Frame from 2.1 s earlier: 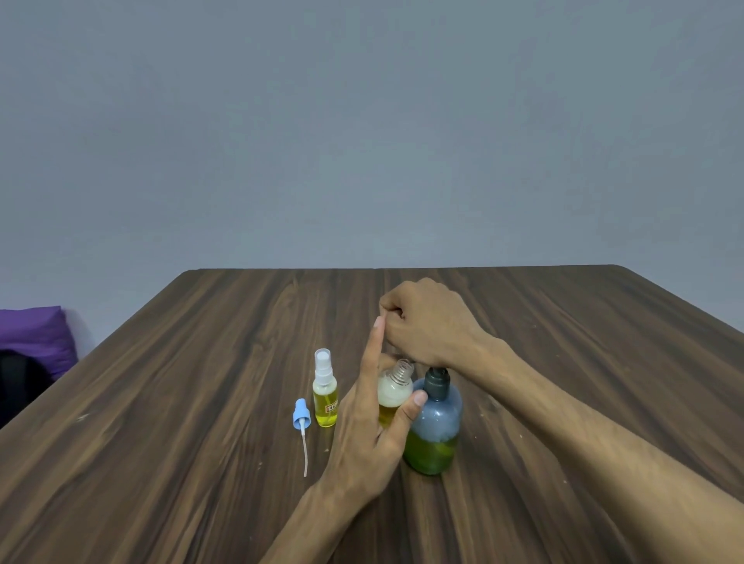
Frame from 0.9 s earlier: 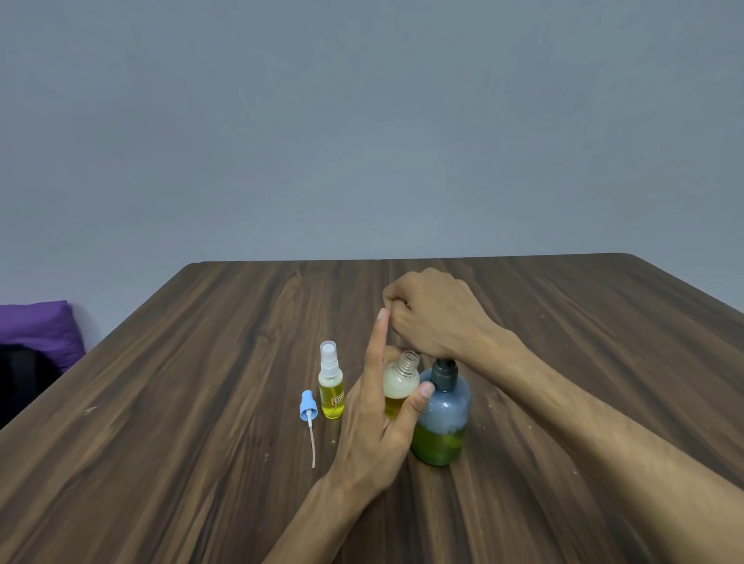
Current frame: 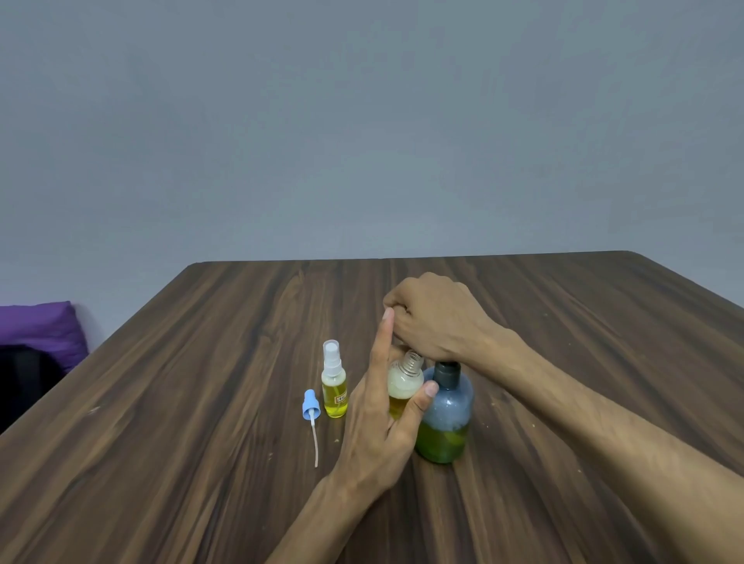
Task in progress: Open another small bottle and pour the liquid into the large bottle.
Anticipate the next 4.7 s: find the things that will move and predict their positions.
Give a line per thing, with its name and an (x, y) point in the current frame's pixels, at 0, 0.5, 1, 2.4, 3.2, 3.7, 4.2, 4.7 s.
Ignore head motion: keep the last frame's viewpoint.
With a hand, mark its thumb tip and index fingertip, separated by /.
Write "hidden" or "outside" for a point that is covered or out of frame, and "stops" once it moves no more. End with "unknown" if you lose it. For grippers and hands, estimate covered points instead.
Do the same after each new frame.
right hand: (397, 304)/(415, 324) (400, 307)/(404, 329) (400, 297)/(412, 319) (404, 304)/(414, 319) (402, 304)/(410, 322) (399, 307)/(396, 326) (407, 303)/(418, 316) (399, 306)/(401, 329)

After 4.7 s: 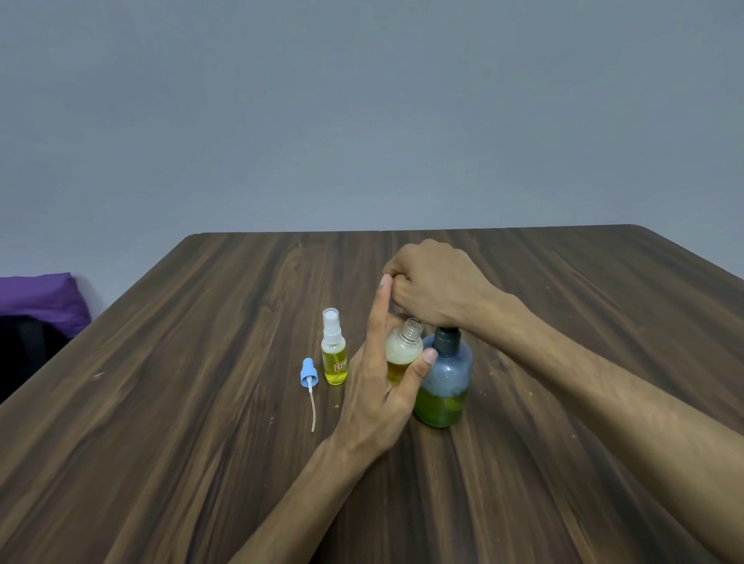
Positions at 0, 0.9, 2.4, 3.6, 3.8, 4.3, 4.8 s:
right hand: (400, 275)/(402, 298) (399, 277)/(403, 299) (399, 276)/(396, 294) (402, 276)/(404, 293) (403, 272)/(411, 293) (407, 267)/(415, 287) (398, 275)/(389, 290)

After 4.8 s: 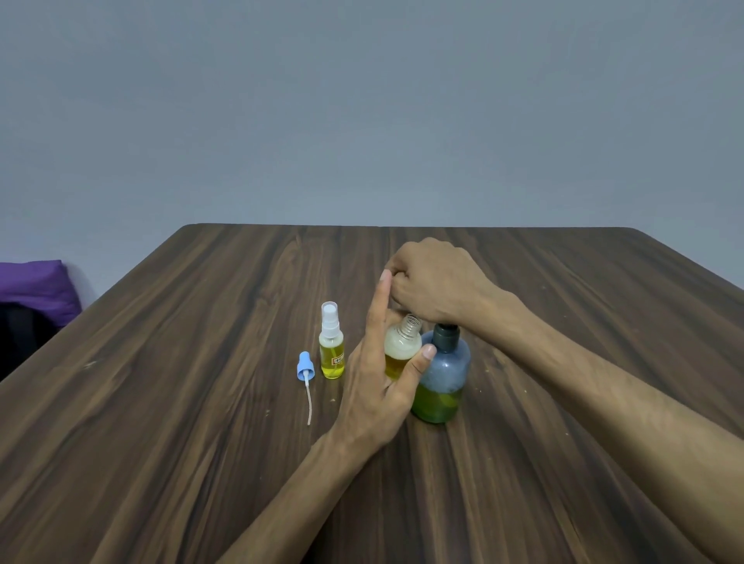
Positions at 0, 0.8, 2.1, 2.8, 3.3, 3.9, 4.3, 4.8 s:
right hand: (398, 270)/(388, 285) (401, 262)/(404, 286) (399, 273)/(394, 289) (403, 268)/(412, 286) (401, 271)/(402, 290) (410, 266)/(395, 285) (412, 287)/(406, 311) (402, 274)/(420, 290)

